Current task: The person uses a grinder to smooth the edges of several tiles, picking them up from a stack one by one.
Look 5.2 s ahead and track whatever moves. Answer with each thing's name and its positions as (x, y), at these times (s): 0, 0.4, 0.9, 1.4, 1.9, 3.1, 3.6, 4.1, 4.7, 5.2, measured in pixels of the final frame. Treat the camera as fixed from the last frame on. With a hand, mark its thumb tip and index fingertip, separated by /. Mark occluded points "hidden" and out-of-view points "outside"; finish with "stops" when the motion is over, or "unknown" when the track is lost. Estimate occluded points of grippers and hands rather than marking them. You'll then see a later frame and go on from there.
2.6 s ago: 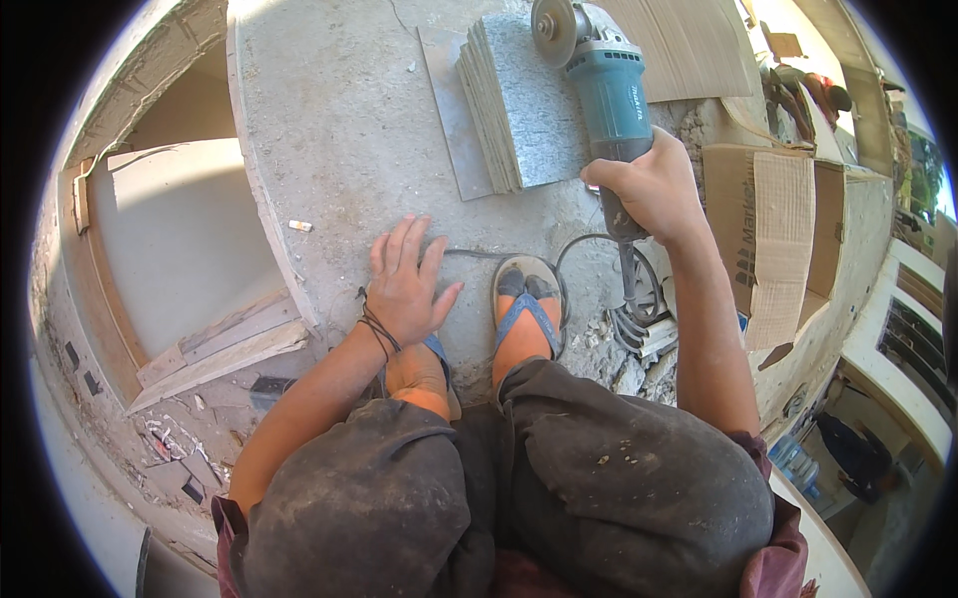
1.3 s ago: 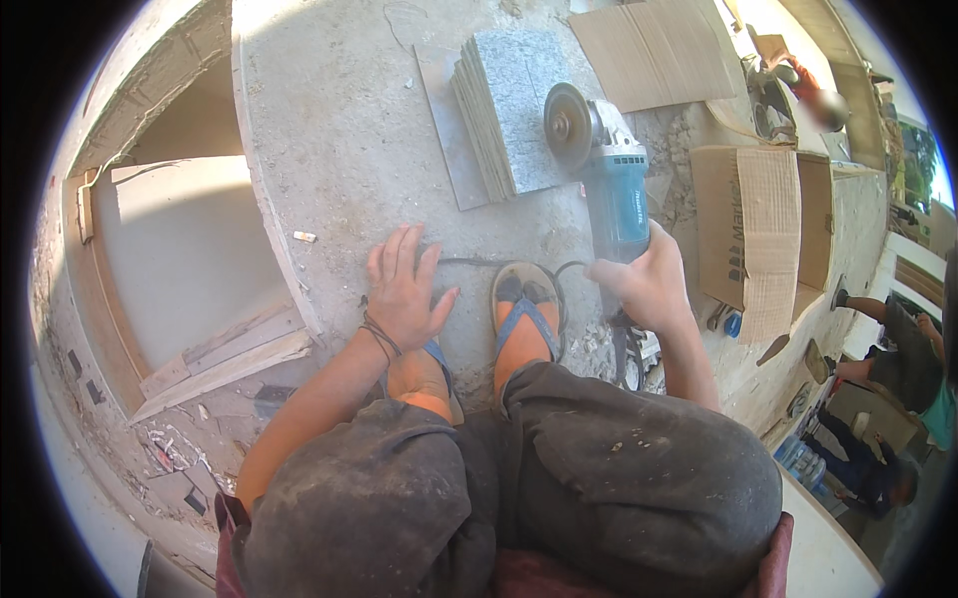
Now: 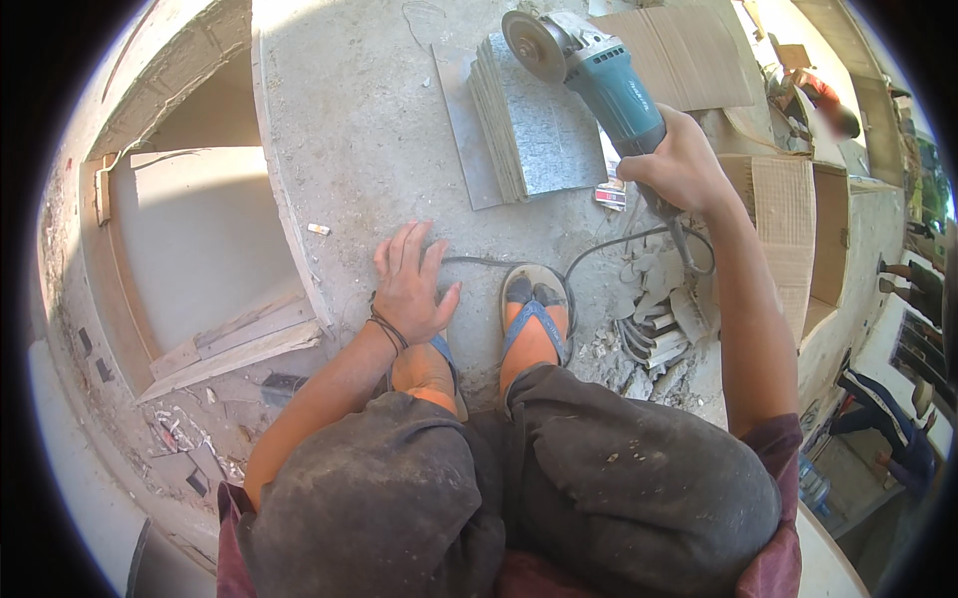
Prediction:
teal angle grinder: (606, 87) (608, 94) (651, 150) (651, 142) (662, 87) (698, 130) (667, 115) (611, 97) (615, 115) (637, 180)
blue-grey speckled tile: (548, 120) (548, 120) (548, 120) (548, 120) (548, 120) (543, 102) (424, 115) (390, 195) (368, 188) (372, 189)
right hand: (627, 166)/(635, 141) (631, 171)/(640, 143) (668, 228)/(678, 195) (670, 221)/(679, 188) (649, 163)/(654, 151) (666, 198)/(675, 189) (644, 193)/(652, 179) (608, 179)/(620, 163) (609, 201)/(625, 182) (627, 260)/(643, 234)

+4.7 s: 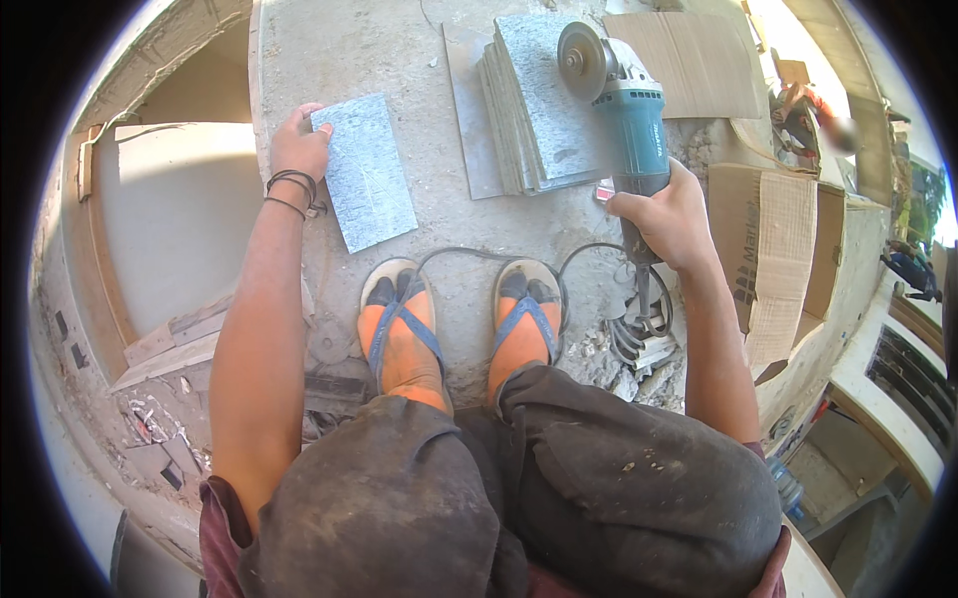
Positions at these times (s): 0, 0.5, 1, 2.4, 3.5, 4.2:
teal angle grinder: (632, 117) (647, 183) (622, 89) (646, 114) (651, 77) (710, 131)
left hand: (330, 126)/(323, 109) (350, 127)/(319, 112) (360, 129)/(317, 111) (447, 238)/(432, 197) (538, 96)/(504, 39) (509, 35)/(486, 28)
right hand: (618, 202)/(633, 185) (631, 262)/(647, 238) (623, 174)/(638, 160) (665, 193)/(673, 157) (643, 162)/(651, 143) (675, 194)/(681, 183)

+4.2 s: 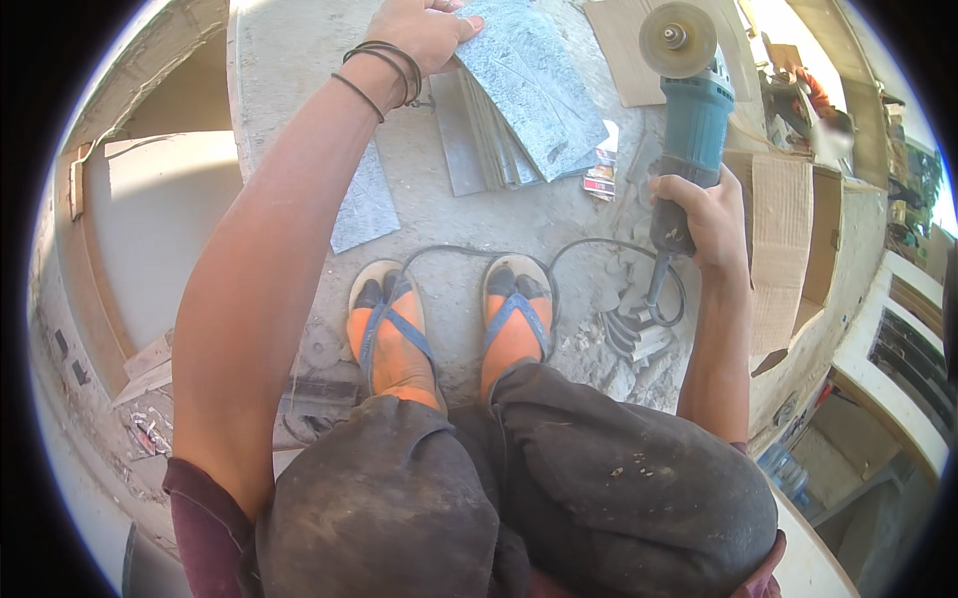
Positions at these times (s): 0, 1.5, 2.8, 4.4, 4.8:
teal angle grinder: (695, 112) (622, 166) (600, 73) (591, 74) (670, 92)
blue-grey speckled tile: (534, 85) (361, 177) (352, 178) (363, 196) (363, 196)
left hand: (477, 25)/(454, 20) (337, 123)/(311, 111) (332, 127)/(302, 118) (389, 130)/(363, 121) (502, 62)/(450, 21)
right hand: (660, 180)/(666, 168) (611, 248)/(628, 223) (621, 160)/(628, 123) (622, 156)/(627, 124) (637, 168)/(648, 155)

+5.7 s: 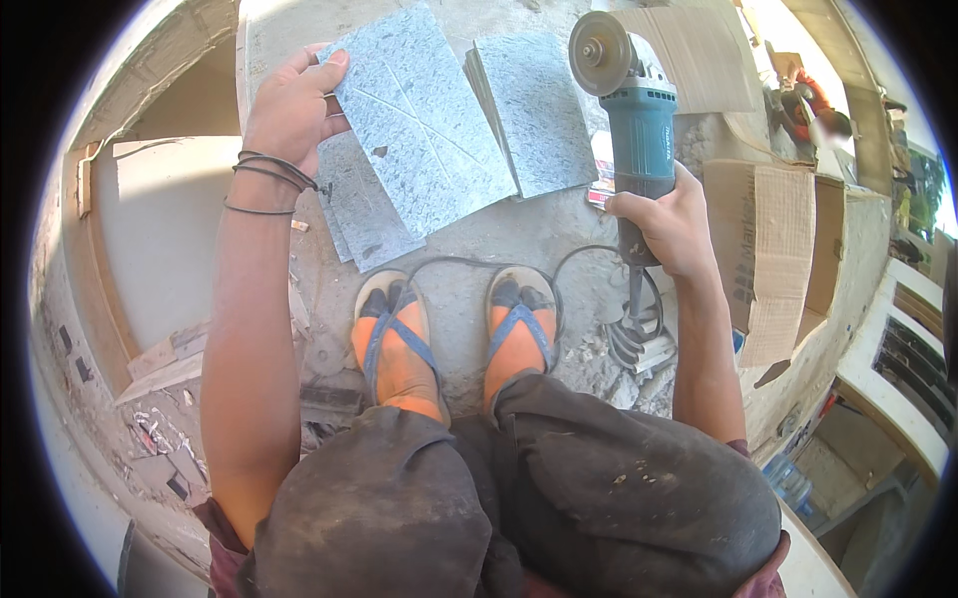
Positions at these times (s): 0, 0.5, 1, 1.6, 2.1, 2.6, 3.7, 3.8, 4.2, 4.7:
teal angle grinder: (638, 120) (607, 106) (621, 150) (621, 177) (612, 91) (598, 92) (645, 162) (634, 145) (612, 86) (683, 133)
blue-grey speckled tile: (419, 120) (366, 183) (366, 183) (367, 186) stops
left hand: (348, 54)/(354, 54) (322, 135)/(319, 132) (335, 134)/(312, 126) (350, 139)/(307, 127) (358, 147)/(305, 129) (353, 151)/(298, 130) (376, 123)/(337, 104) (384, 123)/(347, 105) (478, 123)/(434, 82) (506, 68)/(474, 50)
right hand: (615, 199)/(627, 182) (596, 188)/(614, 169) (605, 228)/(624, 209) (612, 254)/(629, 232) (611, 176)/(625, 156) (619, 169)/(627, 142) (661, 230)/(669, 193) (652, 214)/(660, 177) (609, 172)/(617, 151) (650, 197)/(658, 188)

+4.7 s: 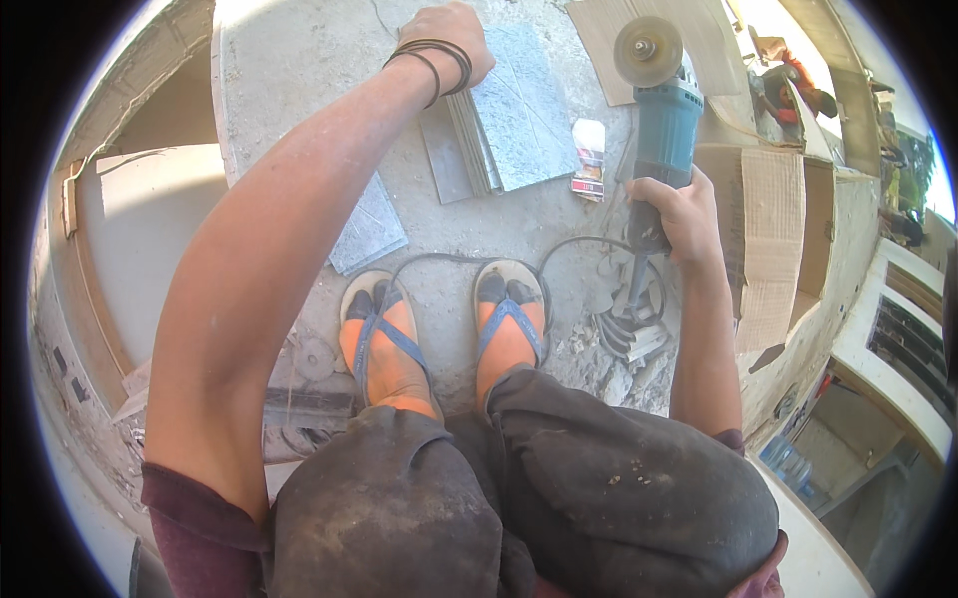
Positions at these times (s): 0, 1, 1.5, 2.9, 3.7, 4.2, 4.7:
teal angle grinder: (666, 118) (579, 95) (582, 114) (590, 83) (589, 107) (625, 158) (568, 75)
blue-grey speckled tile: (521, 109) (333, 181) (343, 181) stops
left hand: (484, 61)/(451, 44) (280, 142)/(280, 138) (295, 140)/(277, 134) (336, 160)/(283, 121) (337, 161)/(284, 121) (338, 160)/(284, 122) (338, 152)/(290, 115)
right hand: (635, 184)/(643, 175) (571, 181)/(588, 161) (571, 196)/(591, 176) (598, 166)/(607, 143) (611, 181)/(618, 143) (641, 225)/(650, 191) (581, 157)/(590, 132)

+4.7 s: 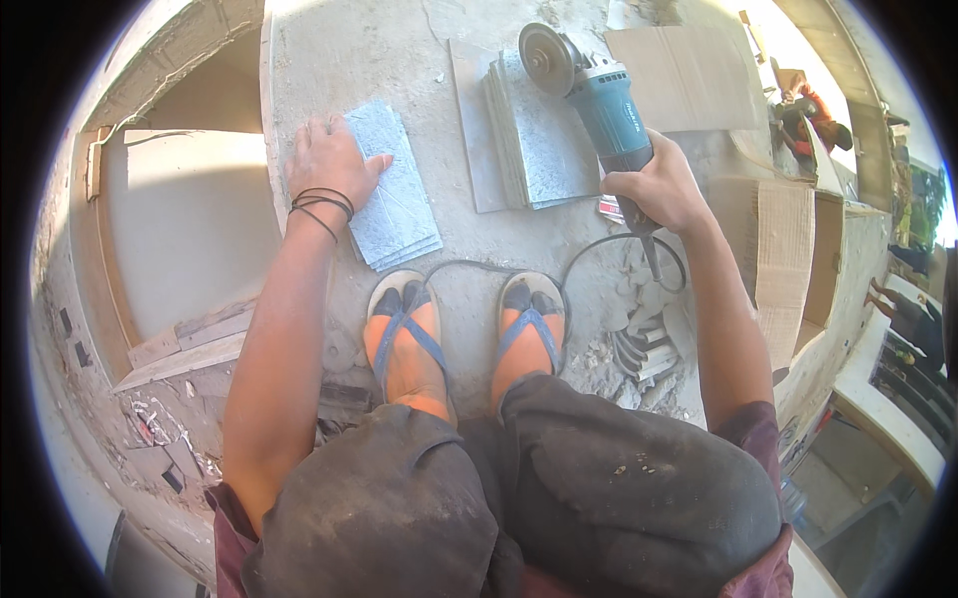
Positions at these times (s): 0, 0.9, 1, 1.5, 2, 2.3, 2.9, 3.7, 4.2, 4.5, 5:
teal angle grinder: (602, 102) (670, 148) (653, 139) (605, 127) (614, 156) (620, 204) (603, 125) (596, 112) (611, 129) (638, 169) (636, 164)
blue-grey speckled tile: (551, 130) (548, 127) (510, 128) (378, 177) (379, 181) stops
left hand: (376, 153)/(331, 111) (510, 80)/(483, 57) (474, 87)/(450, 66) (333, 135)/(326, 126) (340, 145)/(319, 130) (351, 150)/(313, 127) (361, 159)/(316, 126) (357, 160)/(313, 122) (360, 158)/(317, 130) stops
right hand: (609, 180)/(618, 157) (638, 213)/(646, 197) (626, 210)/(634, 191) (599, 202)/(615, 182) (604, 228)/(619, 208) (611, 273)/(629, 250) (604, 201)/(618, 183) (620, 185)/(627, 155) (631, 197)/(638, 161) (654, 233)/(661, 196) (656, 228)/(661, 194)

